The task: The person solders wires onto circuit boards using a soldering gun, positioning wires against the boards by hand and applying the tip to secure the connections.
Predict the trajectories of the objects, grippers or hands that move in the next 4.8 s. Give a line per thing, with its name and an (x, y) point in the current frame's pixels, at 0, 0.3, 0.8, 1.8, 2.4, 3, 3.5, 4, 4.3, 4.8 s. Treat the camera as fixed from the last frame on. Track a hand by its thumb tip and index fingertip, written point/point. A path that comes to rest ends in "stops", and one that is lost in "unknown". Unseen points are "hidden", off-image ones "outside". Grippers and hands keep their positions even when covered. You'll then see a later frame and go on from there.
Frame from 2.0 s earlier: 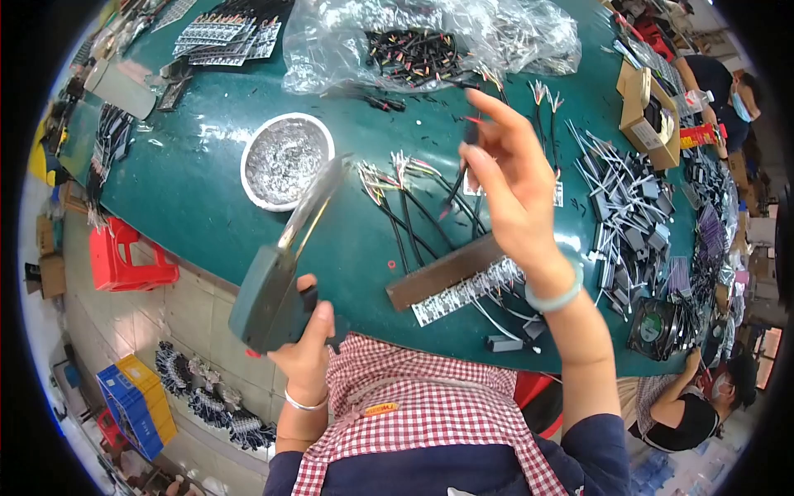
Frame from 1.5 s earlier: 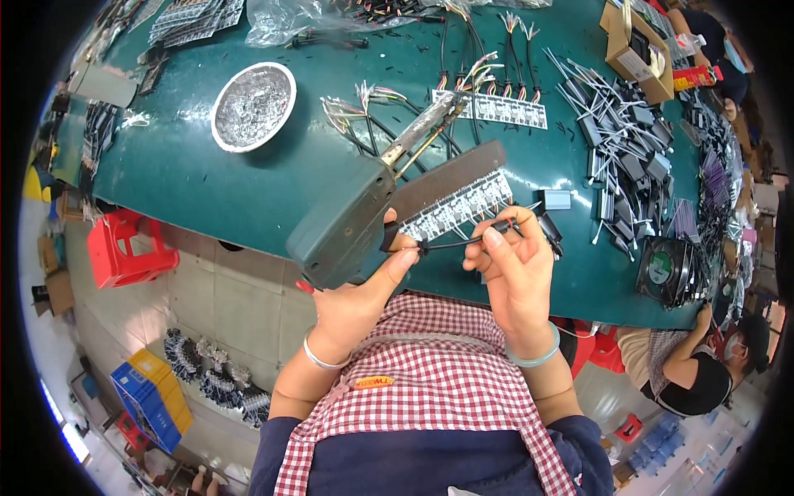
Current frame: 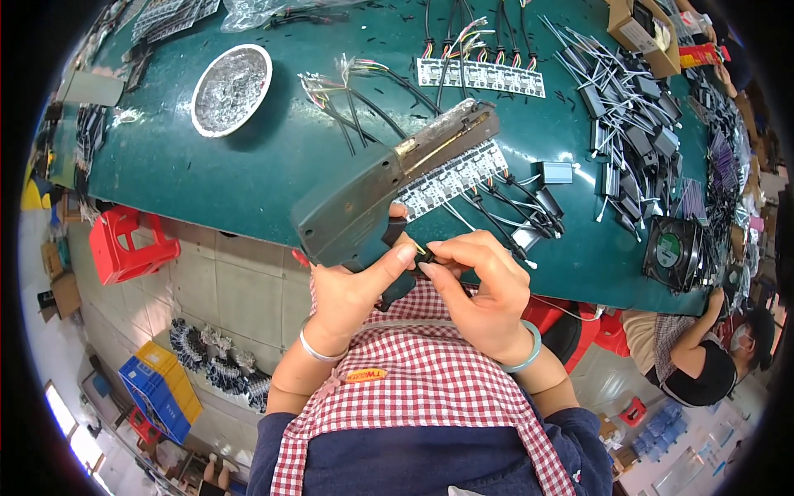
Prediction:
dark green soldering gun: (370, 190) (377, 190) (381, 198) (365, 282) (371, 286) (375, 286) (365, 294) (365, 293) (366, 292) (373, 291)
short black connector cable: (449, 264) (450, 264) (443, 266) (480, 219) (478, 219) (478, 220) (477, 219) (479, 224) (484, 223) (476, 221)
left hand: (410, 249)/(392, 202) (412, 252)/(391, 202) (408, 256)/(394, 207) (371, 301)/(365, 283) (374, 302)/(362, 284) (371, 305)/(363, 287) (366, 306)/(361, 290) (368, 307)/(361, 284) stops
right hand: (429, 266)/(437, 248) (430, 265)/(439, 241) (432, 261)/(439, 248) (466, 215)/(471, 212) stops

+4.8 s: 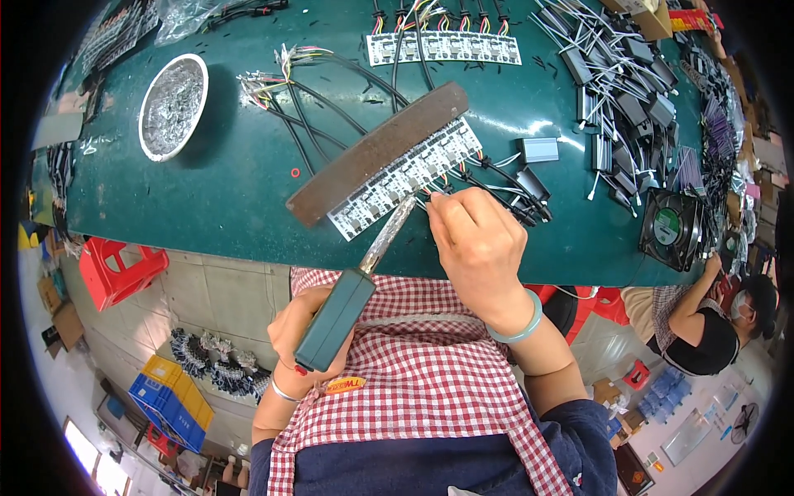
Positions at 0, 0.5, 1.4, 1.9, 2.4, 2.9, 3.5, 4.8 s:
dark green soldering gun: (347, 296) (350, 296) (362, 300) (344, 307) (346, 303) (349, 301) (352, 298) (147, 240)
left hand: (350, 312)/(338, 291) (350, 312)/(338, 292) (356, 317)/(343, 300) (346, 317)/(332, 298) (350, 318)/(335, 295) (352, 317)/(336, 295) (350, 313)/(336, 297) (178, 251)/(159, 242)
right hand: (436, 206)/(441, 205) (434, 205)/(440, 204) (434, 206)/(439, 204) (436, 204)/(443, 204) (432, 203)/(442, 205) (434, 207)/(436, 203) (436, 211)/(436, 205) (373, 5)/(374, 3)

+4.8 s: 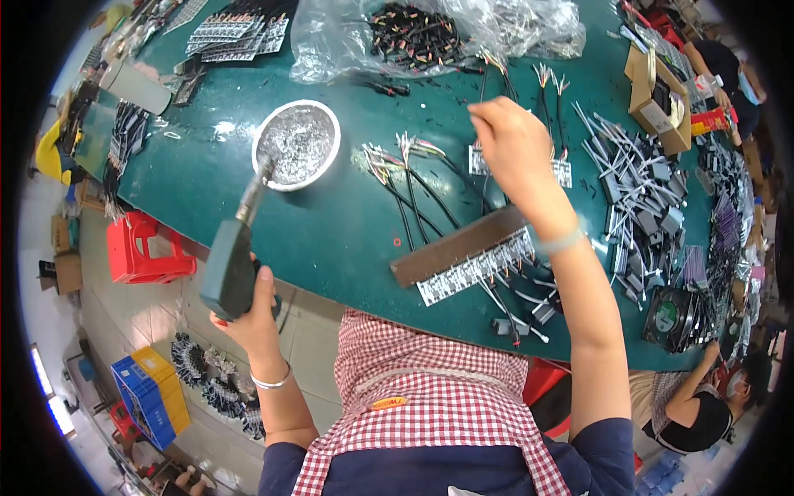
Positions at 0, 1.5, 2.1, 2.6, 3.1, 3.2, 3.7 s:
dark green soldering gun: (232, 248) (379, 252) (397, 269) (400, 269) (407, 272) (410, 273) (408, 300)
short black connector cable: hidden (447, 327) (457, 338) (460, 332) (475, 329) (476, 328) (491, 312)
left hand: (261, 269)/(243, 254) (414, 304)/(392, 262) (428, 319)/(410, 279) (434, 321)/(420, 281) (444, 316)/(425, 279) (446, 317)/(427, 280) (428, 335)/(425, 305)
right hand: (477, 119)/(477, 116) (454, 326)/(437, 309) (442, 333)/(447, 323) (442, 336)/(448, 313) (458, 326)/(468, 311) (459, 323)/(470, 309) (477, 301)/(486, 295)

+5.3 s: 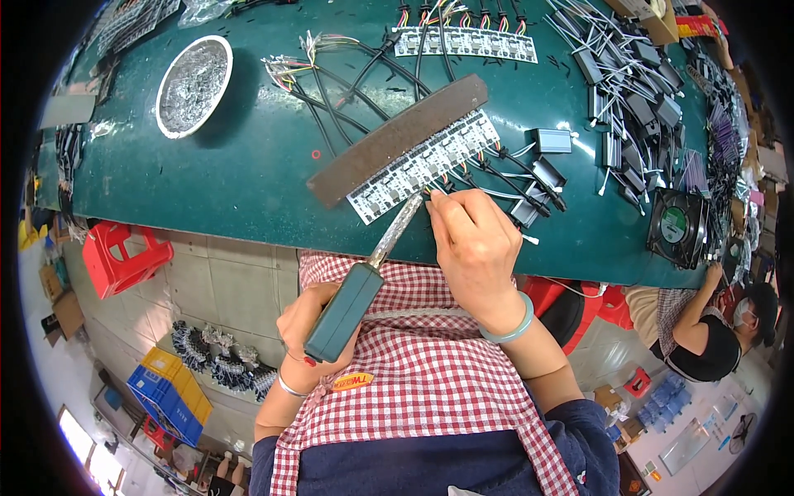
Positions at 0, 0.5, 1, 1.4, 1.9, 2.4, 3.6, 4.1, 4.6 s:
dark green soldering gun: (356, 290) (346, 298) (356, 290) (337, 304) (343, 297) (338, 295) (357, 294) (340, 311) (340, 304)
short black connector cable: (450, 215) (449, 215) (450, 215) (450, 214) (457, 219) (466, 208) (449, 213) (449, 214) (459, 219)

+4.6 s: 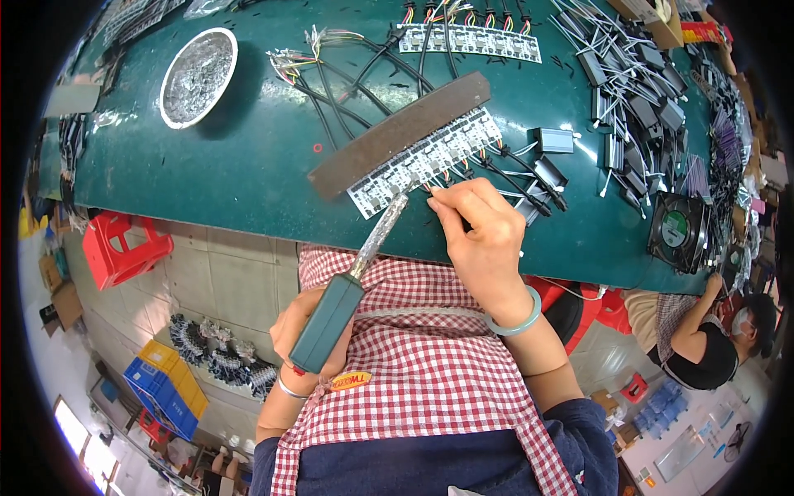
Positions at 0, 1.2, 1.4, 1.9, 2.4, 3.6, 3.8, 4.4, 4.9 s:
dark green soldering gun: (337, 299) (346, 295) (348, 294) (343, 296) (347, 292) (196, 307) (127, 213) (336, 293) (342, 287)
left hand: (348, 310)/(331, 289) (349, 306)/(336, 294) (349, 306)/(337, 294) (349, 309)/(337, 294) (350, 307)/(338, 291) (218, 283)/(191, 275) (174, 242)/(149, 224) (341, 311)/(330, 288) (342, 305)/(332, 283)
right hand: (434, 202)/(443, 202) (431, 203)/(436, 201) (431, 203)/(434, 199) (431, 203)/(434, 199) (429, 201)/(436, 202) (436, 204)/(436, 196) (431, 204)/(429, 196) stops

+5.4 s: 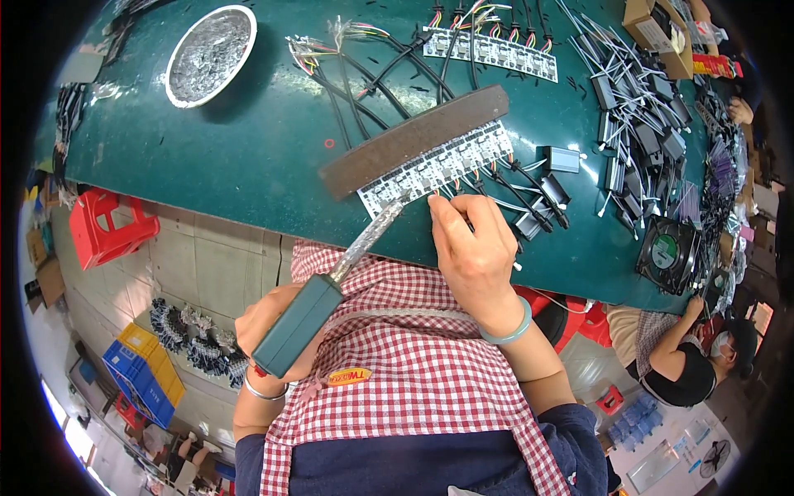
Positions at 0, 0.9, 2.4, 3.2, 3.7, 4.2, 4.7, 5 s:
dark green soldering gun: (313, 304) (338, 286) (78, 213) (135, 232) (135, 203) (215, 192) (221, 170) (266, 196)
short black connector cable: (460, 217) (451, 224) (456, 222) (459, 221) (446, 228) hidden hidden hidden
short black connector cable: hidden hidden hidden hidden hidden outside (399, 124) (380, 244)
left hand: (320, 313)/(311, 292) (336, 304)/(328, 286) (130, 223)/(106, 211) (185, 233)/(141, 216) (177, 202)/(150, 194) (254, 227)/(212, 215) (292, 224)/(252, 178) (344, 251)/(294, 209)
right hand: (439, 216)/(437, 197) (438, 211)/(442, 199) (444, 208)/(445, 202) (449, 224)/(442, 200) (416, 1)/outside outside (408, 133)/(397, 114) (397, 238)/(380, 211)

